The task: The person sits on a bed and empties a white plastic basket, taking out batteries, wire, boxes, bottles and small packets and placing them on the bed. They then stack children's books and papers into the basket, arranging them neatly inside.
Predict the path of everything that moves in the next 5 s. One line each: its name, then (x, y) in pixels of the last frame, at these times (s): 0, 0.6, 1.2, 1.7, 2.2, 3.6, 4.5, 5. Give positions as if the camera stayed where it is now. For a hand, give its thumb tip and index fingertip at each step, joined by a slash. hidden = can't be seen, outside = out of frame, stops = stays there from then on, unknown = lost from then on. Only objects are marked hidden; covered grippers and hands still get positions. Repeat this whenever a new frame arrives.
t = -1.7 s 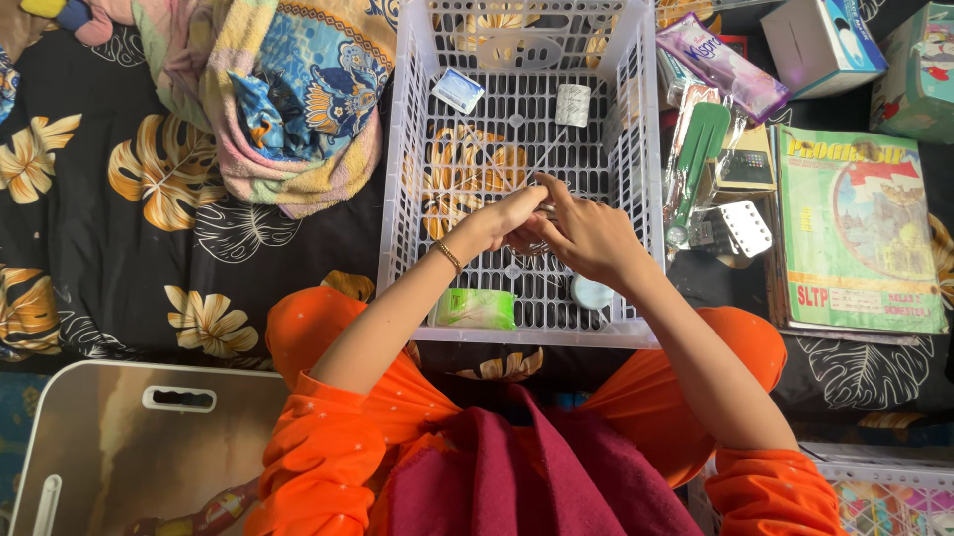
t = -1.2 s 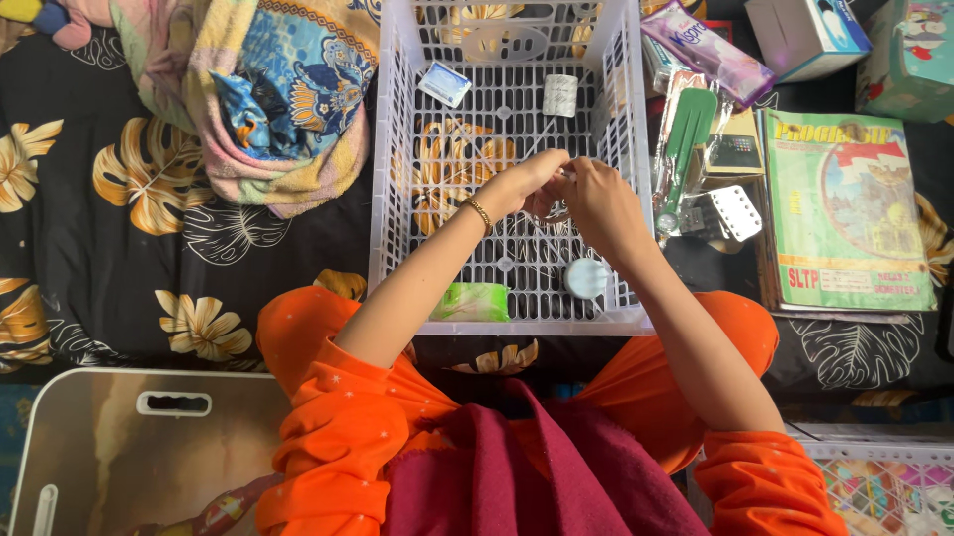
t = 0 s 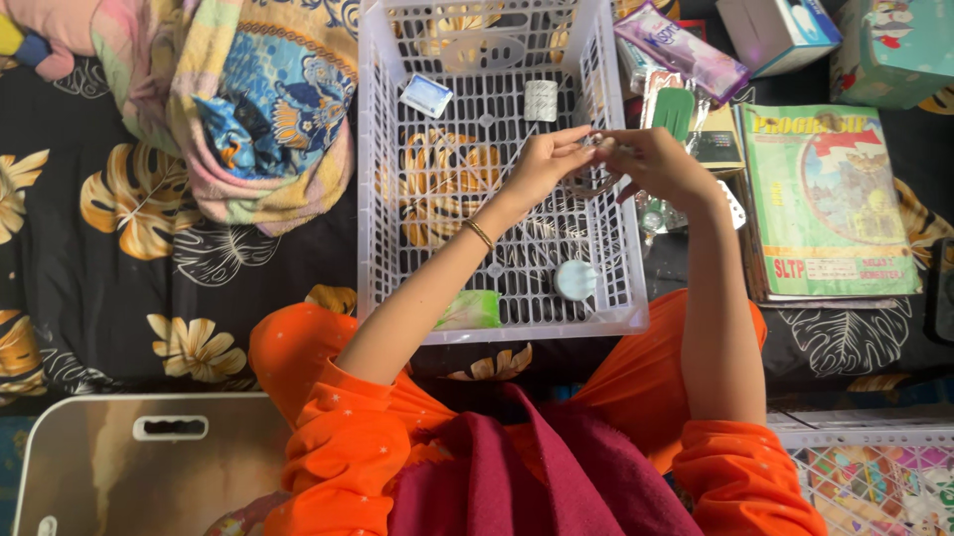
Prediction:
coiled white cable: (596, 164) (717, 127) (747, 94) stops
small blue and white sachet: (426, 95) (426, 95) (426, 95) (426, 95) (426, 95) (729, 195) (739, 192) (739, 192)
silver pill blister pack: (541, 100) (541, 100) (541, 100) (541, 100) (483, 72) (552, 120) stops
round pale blue jar: (575, 280) (575, 280) (575, 280) (575, 280) (575, 280) (575, 280) (587, 95) (716, 126)
clear zip bag with green contents: (468, 310) (468, 310) (468, 310) (468, 310) (468, 310) (468, 310) (468, 310) (449, 308)
left hand: (589, 148)/(593, 124) (594, 142)/(607, 138) (496, 145)/(502, 136) (538, 138)/(532, 87) (484, 110)/(467, 64) (538, 302)/(558, 270) (575, 115)/(581, 60) (461, 331)/(465, 293)
right hand: (601, 154)/(591, 150) (738, 108)/(727, 109) (649, 99)/(670, 47) (565, 141)/(561, 100) (550, 135)/(542, 104) (737, 173)/(761, 151) (627, 124)/(613, 71) (742, 106)/(778, 72)

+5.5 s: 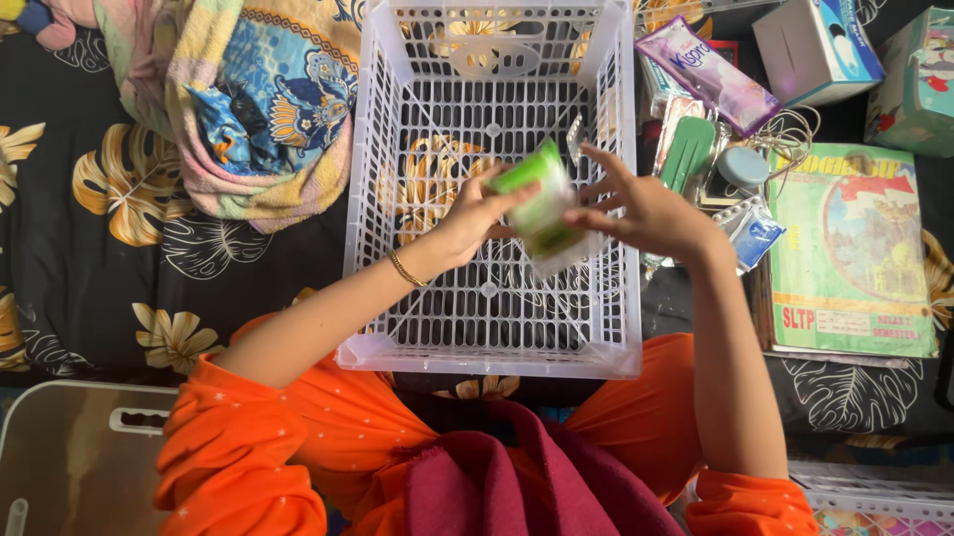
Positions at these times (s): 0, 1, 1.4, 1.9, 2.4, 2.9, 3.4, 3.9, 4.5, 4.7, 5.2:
white slotted plastic basket: (492, 185) (492, 185) (492, 185) (492, 185) (515, 208) (509, 201) (569, 10) outside outside stops
silver pill blister pack: (575, 138) (566, 131) (612, 106) (749, 160) hidden hidden hidden hidden hidden hidden hidden
clear zip bag with green contents: (543, 205) (696, 104) (673, 88) (831, 143) (819, 194) stops
beige foundation bottle with black cap: hidden hidden hidden hidden hidden hidden hidden (551, 63) (584, 56) (585, 94) (547, 330)
left hand: (531, 193)/(522, 174) (564, 132)/(563, 128) (604, 131)/(602, 110) (606, 157)/(601, 112) (408, 221)/(367, 162) (377, 228)/(356, 173) (259, 133)/(283, 110) (334, 172)/(319, 137) (347, 170)/(338, 141) (375, 171)/(374, 147) (511, 274)/(505, 235)
right hand: (569, 221)/(579, 143) (713, 98)/(698, 83) (652, 102)/(659, 82) (801, 130)/(870, 115) (704, 144)/(758, 108) (629, 171)/(657, 122) outside outside (568, 85)/(574, 43) (557, 144)/(561, 74) (563, 309)/(547, 244)

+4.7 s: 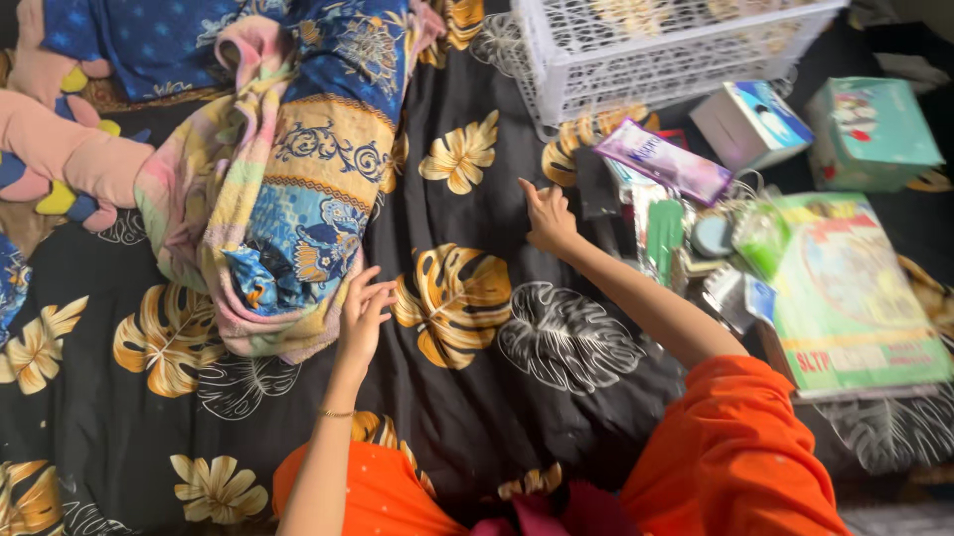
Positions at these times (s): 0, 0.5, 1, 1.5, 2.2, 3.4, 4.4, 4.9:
round pale blue jar: (713, 234) (713, 234) (713, 234) (713, 234) (713, 234) (713, 234) (687, 242) (563, 300)
beige foundation bottle with black cap: (546, 197) (554, 380) (564, 394) (535, 376) (520, 363) (523, 351) (508, 352) (524, 356)
left hand: (381, 285)/(377, 264) (515, 352)/(503, 319) (538, 357)/(521, 362) (508, 328)/(514, 369) (502, 319)/(518, 354) (496, 332)/(519, 324) (505, 327)/(518, 321) (516, 330)/(536, 326)
right hand: (532, 235)/(523, 181) (567, 376)/(541, 321) (584, 393)/(561, 362) (555, 364)/(530, 322) (556, 361)/(534, 323) (557, 343)/(542, 340) (681, 249)/(700, 217) (583, 324)/(574, 283)

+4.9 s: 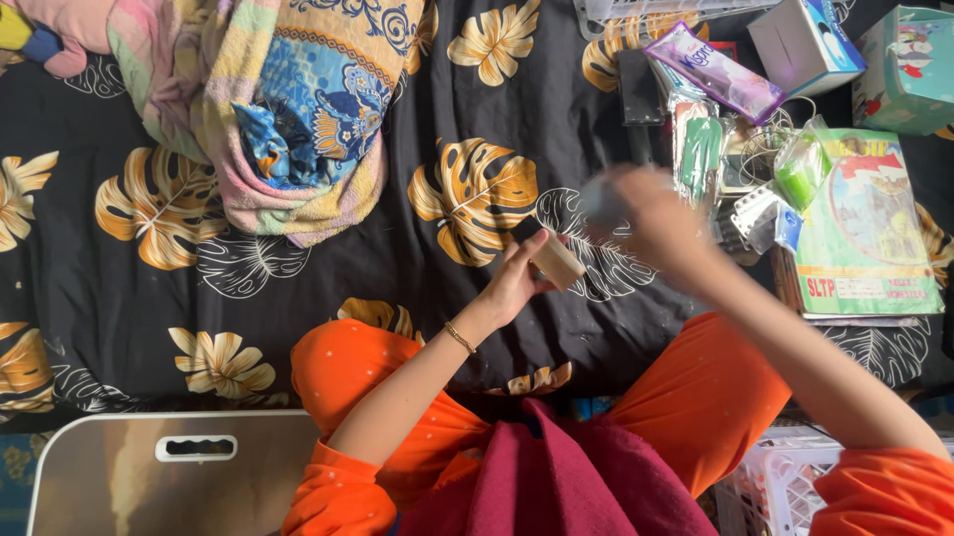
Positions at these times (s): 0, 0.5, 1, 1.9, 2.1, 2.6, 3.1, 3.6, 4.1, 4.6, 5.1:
round pale blue jar: (602, 204) (512, 243) (519, 245) (334, 285) outside outside outside outside stops
beige foundation bottle with black cap: (553, 261) (540, 268) (547, 273) (460, 244) (279, 398) (219, 534) outside outside stops
glass perfume bottle with red cap: hidden (681, 125) (700, 119) (415, 201) (153, 395) outside outside outside stops
clear packet with light blue print: (678, 89) (678, 89) (678, 89) hidden hidden hidden hidden hidden hidden (621, 115) (500, 48)
left hand: (540, 237)/(558, 237) (523, 230)/(530, 234) (527, 232)/(530, 236) (360, 271)/(338, 245) (157, 478)/(93, 486) outside outside outside (540, 189)/(528, 142) (646, 130)/(656, 117) (569, 65)/(574, 17)
right hand: (610, 238)/(609, 192) (656, 137)/(679, 114) (652, 137)/(684, 103) (451, 232)/(426, 176) (236, 394)/(178, 340) outside outside outside (551, 201)/(548, 145) (691, 138)/(716, 105) (725, 125)/(728, 108)

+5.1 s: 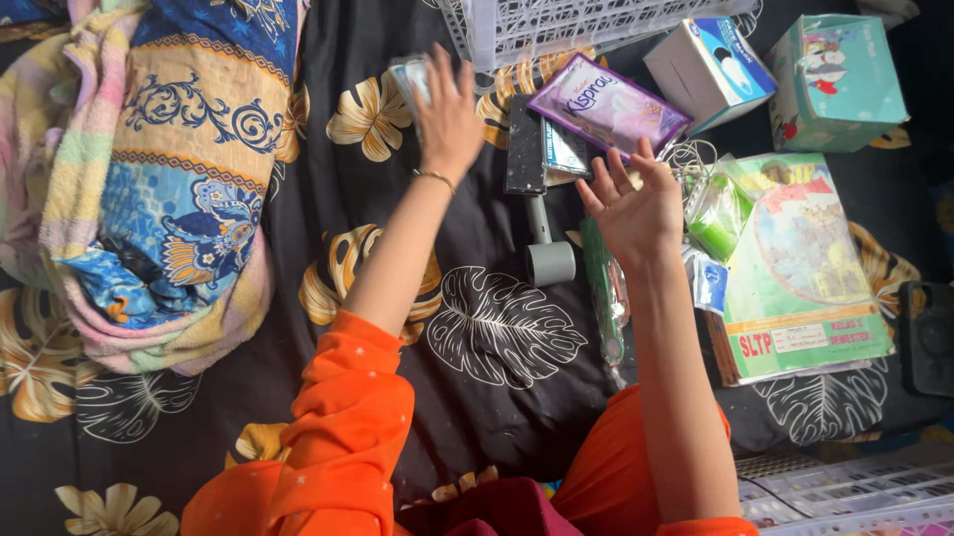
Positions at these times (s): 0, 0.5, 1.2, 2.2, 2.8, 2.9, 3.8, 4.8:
purple Kispray pouch: (610, 109) (610, 102) (630, 103) hidden hidden hidden (414, 434) (597, 164)
clear packet with light blue print: (417, 85) (430, 111) stops
flat black rectangular case: (523, 144) (523, 144) (481, 134) outside outside outside hidden hidden
clear eyeshadow palette: hidden hidden (500, 108) outside outside outside outside hidden
left hand: (471, 109)/(464, 61) (569, 181)/(552, 116) (490, 101)/(475, 48) outside outside outside outside (427, 361)/(406, 326)
right hand: (635, 162)/(642, 136) (635, 159)/(637, 139) (617, 168)/(618, 145) outside outside outside outside (662, 180)/(654, 182)

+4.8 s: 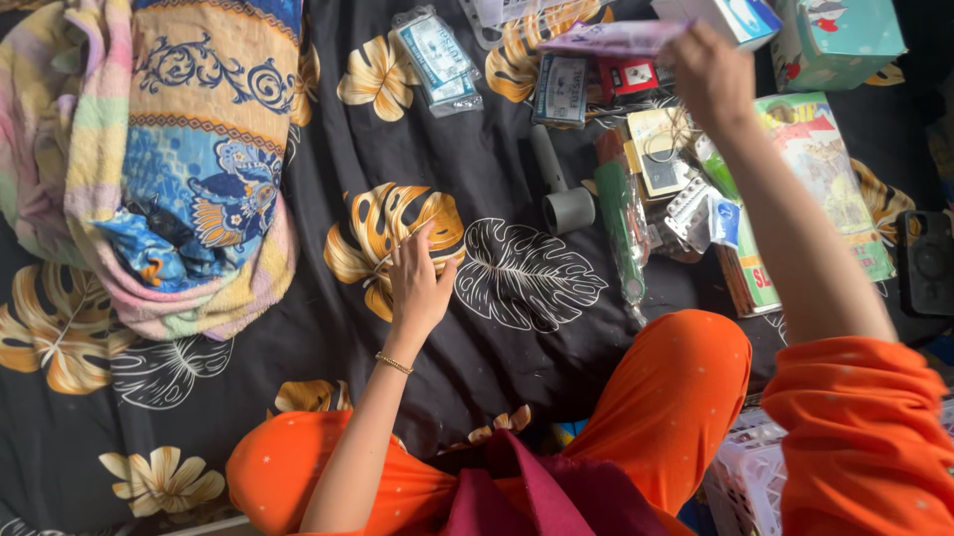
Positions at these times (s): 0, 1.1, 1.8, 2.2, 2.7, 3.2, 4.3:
clear packet with light blue print: (437, 61) (437, 61) (482, 34) (510, 61) (540, 139) stops
gray plastic holder with handle: (563, 199) (577, 152) (585, 176) stops
lidded white basket of children's books: (753, 479) (753, 479) (753, 479) (753, 479) (753, 479) (753, 479) outside
left hand: (453, 259)/(430, 222) (472, 270)/(457, 232) (443, 257)/(433, 227) (446, 257)/(437, 226) (458, 222)/(436, 188) (905, 476)/(928, 454) (851, 466)/(842, 455)
right hand: (679, 52)/(671, 55) (557, 193)/(556, 154) (469, 88)/(488, 51) (498, 112)/(489, 76) (502, 174)/(541, 126) outside outside

